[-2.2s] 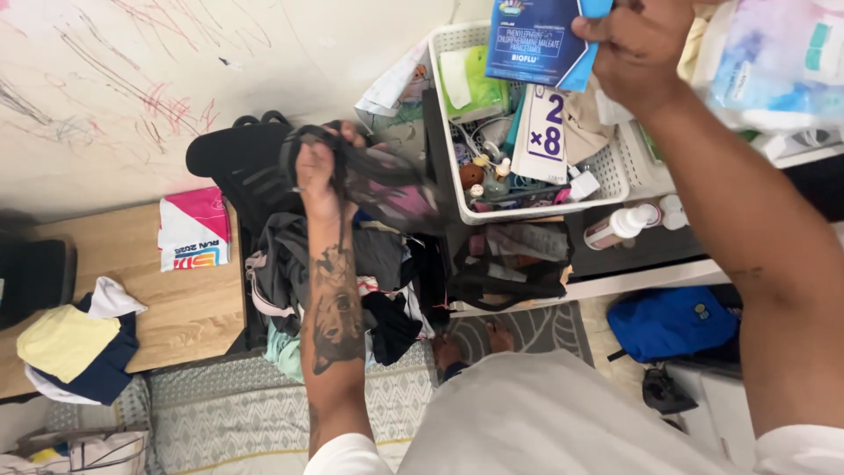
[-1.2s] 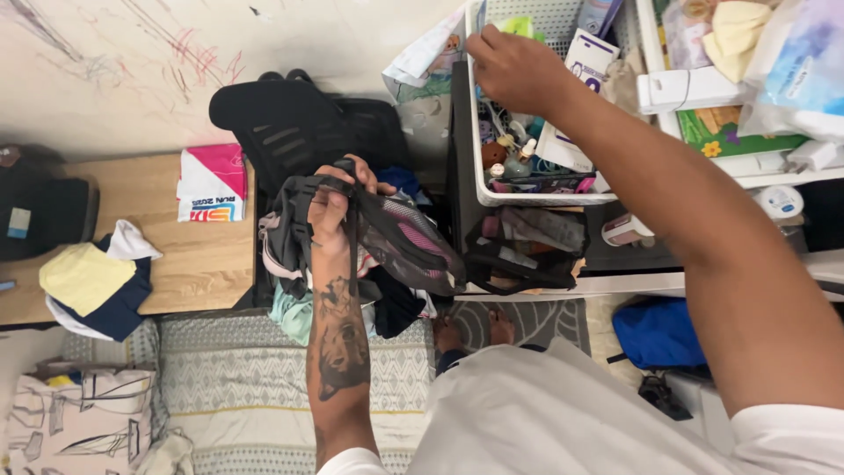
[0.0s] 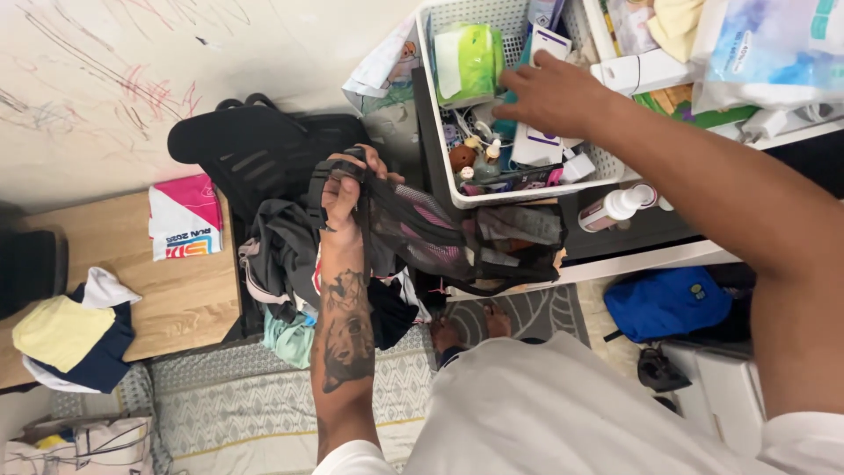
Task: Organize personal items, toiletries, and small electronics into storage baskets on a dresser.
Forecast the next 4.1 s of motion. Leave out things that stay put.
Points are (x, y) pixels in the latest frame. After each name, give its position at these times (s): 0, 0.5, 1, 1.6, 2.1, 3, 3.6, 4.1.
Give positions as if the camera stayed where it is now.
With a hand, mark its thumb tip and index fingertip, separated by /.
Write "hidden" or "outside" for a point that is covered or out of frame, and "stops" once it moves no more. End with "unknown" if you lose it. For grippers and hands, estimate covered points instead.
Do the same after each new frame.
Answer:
black mesh toiletry pouch: (415, 228) (412, 222) (418, 219) (464, 207) (490, 203) (564, 220) (619, 160) (591, 64)
black wristwatch: (327, 175) (312, 172) (325, 165) (375, 139) (408, 124) (475, 180) (593, 155) (479, 66)
stack of multiplication flash cards: (541, 99) (553, 27) (662, 141) (574, 252) (751, 249) (760, 230) (820, 228) (820, 228)
left hand: (348, 182)/(362, 168) (336, 177)/(350, 163) (350, 170)/(363, 154) (402, 144)/(418, 125) (431, 132)/(445, 115) (503, 174)/(498, 158) (581, 141)/(584, 114) (483, 75)/(487, 69)
right hand: (531, 112)/(500, 113) (558, 30)/(559, 28) (646, 150)/(714, 129) (576, 258)/(607, 257) (740, 255)/(806, 257) (783, 225)/(798, 225) (628, 200)/(651, 107) (575, 17)/(597, 12)

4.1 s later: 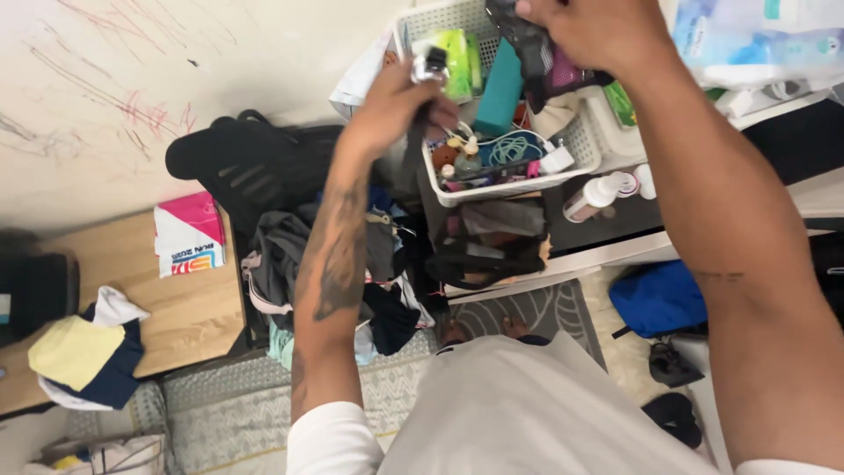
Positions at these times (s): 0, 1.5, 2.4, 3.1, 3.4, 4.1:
black mesh toiletry pouch: (543, 55) (708, 44) (701, 74) (718, 73) (740, 77) (743, 66)
black wristwatch: (430, 66) (476, 99) hidden (522, 118) (511, 96) (470, 69)
teal rectangular case: (498, 90) (508, 93) (540, 244) (538, 221) stops
beige drawstring pouch: (557, 115) (557, 115) (557, 115) (557, 115) (517, 113) (520, 82)
white handheld fan: hidden hidden (553, 74) (553, 74) (540, 64) (509, 40)
left hand: (434, 74)/(440, 69) (495, 118)/(478, 93) (495, 249)/(494, 237) (528, 94)/(546, 66) (506, 108)/(528, 65) (514, 83)/(520, 19)
right hand: (521, 10)/(545, 3) (696, 58)/(730, 36) (693, 90)/(727, 58) (707, 97)/(744, 72) (727, 97)/(771, 71) (727, 86)/(769, 64)

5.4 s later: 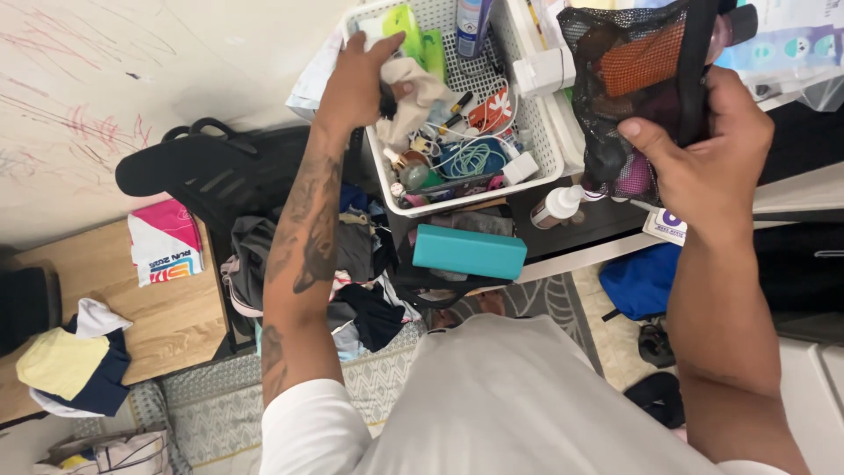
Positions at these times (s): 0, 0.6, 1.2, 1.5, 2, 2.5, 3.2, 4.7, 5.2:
black mesh toiletry pouch: (637, 95) (682, 99) (708, 112) (690, 110) (488, 150) (440, 73) (389, 54) hidden (734, 68)
black wristwatch: (386, 100) (428, 95) (467, 90) (437, 82) (421, 98) (411, 161) (347, 114) outside outside
beige drawstring pouch: (411, 99) (429, 115) stops
white handheld fan: (398, 73) (382, 58) stops
orange discount card: (492, 113) (492, 113) (493, 97) (476, 85) hidden hidden (697, 206) (667, 188) (667, 188)
purple Lysol spray can: (472, 24) (472, 24) (472, 24) (472, 24) (472, 24) (472, 24) (472, 24) outside outside
left hand: (411, 90)/(396, 32) (466, 103)/(467, 91) (469, 102)/(478, 82) (445, 99)/(461, 61) (437, 108)/(442, 87) (443, 154)/(429, 101) (377, 92)/(377, 73) outside outside
right hand: (625, 115)/(667, 81) (656, 130)/(701, 105) (672, 146)/(715, 126) (662, 143)/(702, 114) (506, 188)/(499, 123) (444, 114)/(466, 60) (724, 197)/(725, 190) unknown

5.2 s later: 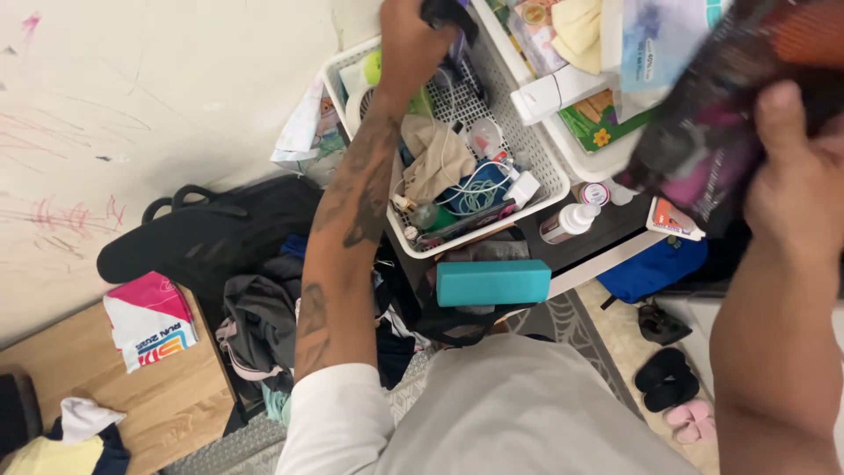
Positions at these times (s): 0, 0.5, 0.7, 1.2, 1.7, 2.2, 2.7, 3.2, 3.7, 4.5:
black mesh toiletry pouch: (732, 112) (462, 53) (432, 50) (432, 69) (445, 81) stops
black wristwatch: (448, 16) (282, 97) (237, 178) (253, 180) (290, 166) (276, 163) (279, 174) (287, 137) (337, 137) (382, 205)
purple Lysol spray can: (456, 40) (333, 70) (298, 138) (310, 152) (337, 148) (329, 134) (319, 140) (359, 110) (428, 113) (461, 174)
small dark plastic packet: (472, 79) hidden hidden hidden hidden hidden hidden (653, 123) (673, 188) (628, 178)
left hand: (455, 24)/outside (332, 79)/(272, 70) (294, 153)/(230, 144) (309, 160)/(249, 150) (343, 155)/(290, 140) (331, 140)/(277, 136) (327, 147)/(274, 149) (344, 115)/(287, 105) (398, 115)/(336, 109) (428, 172)/(372, 183)
right hand: (780, 86)/(803, 51) (453, 18)/(457, 9) (433, 39)/(439, 27) (448, 63)/(452, 34) (460, 59)/(439, 40) (475, 26)/(472, 19) unknown

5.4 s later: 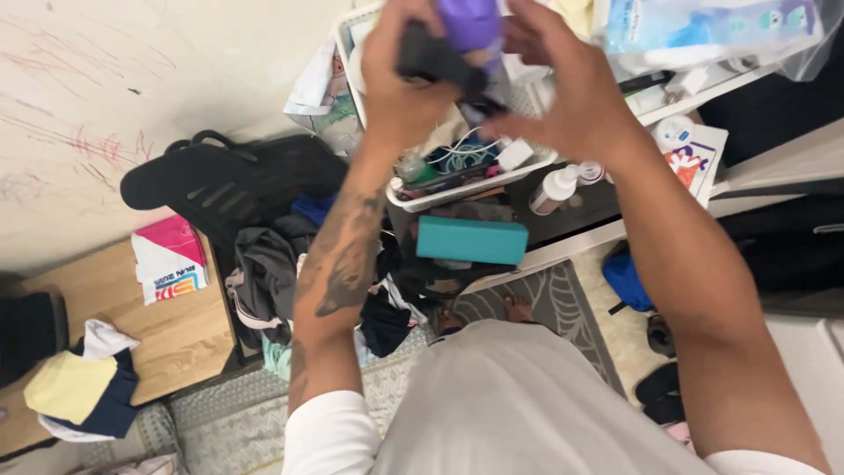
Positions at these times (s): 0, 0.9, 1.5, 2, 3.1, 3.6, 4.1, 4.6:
black wristwatch: (429, 55) (423, 23) (420, 4) (365, 83) (445, 115) (420, 89) (378, 44) (327, 54)
beige drawstring pouch: (442, 108) (442, 108) (442, 108) (442, 108) (442, 108) (442, 108) (442, 108) (435, 83)
white handheld fan: (390, 53) (390, 53) (390, 53) (390, 53) (390, 53) (379, 60) (373, 55) (364, 49)
purple Lysol spray can: (475, 46) (663, 15) outside outside outside outside outside outside
left hand: (472, 58)/(430, 37) (508, 51)/(489, 58) outside/(438, 7) (374, 90)/(365, 73) (457, 77)/(453, 78) (447, 79)/(446, 66) (384, 57)/(379, 25) (350, 63)/(318, 29)
right hand: (489, 123)/(516, 15) (609, 82)/(644, 27) (599, 15)/outside (434, 1)/outside (444, 0)/outside (426, 9)/outside (438, 5)/outside (452, 66)/(438, 60)

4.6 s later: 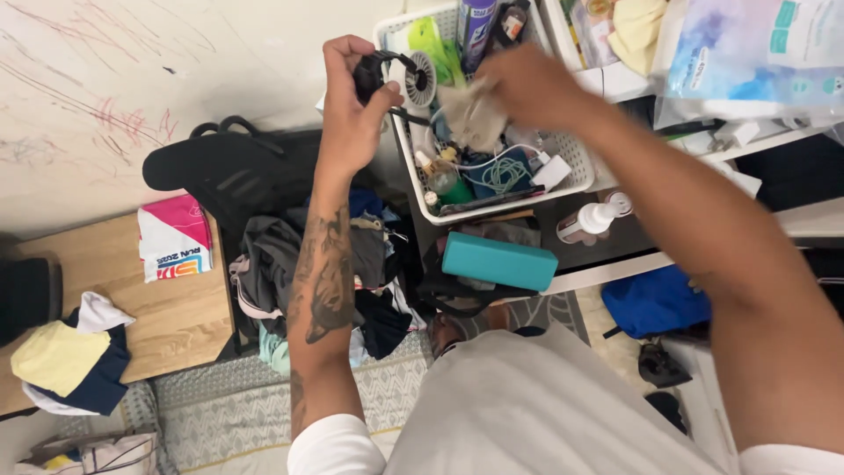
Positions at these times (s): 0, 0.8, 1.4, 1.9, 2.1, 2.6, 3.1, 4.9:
black wristwatch: (372, 74) (454, 37) (444, 75) (480, 85) (450, 72) (388, 44) (376, 44) hidden
beige drawstring pouch: (475, 115) (529, 102) (510, 117) (541, 134) (563, 144) (602, 102) (578, 123) (459, 66)
white handheld fan: (414, 79) hidden hidden hidden hidden (426, 95) (426, 95) hidden
left hand: (393, 85)/(367, 49) (510, 100)/(493, 55) (465, 122)/(470, 77) (522, 133)/(530, 59) (551, 119)/(545, 62) (425, 91)/(402, 76) (378, 66)/(376, 79) (388, 40)/(396, 17)
right hand: (489, 96)/(476, 88) (555, 53)/(539, 31) (536, 93)/(545, 78) (554, 81)/(544, 88) (601, 76)/(595, 60) (756, 71)/(756, 67) (761, 41)/(757, 48) unknown

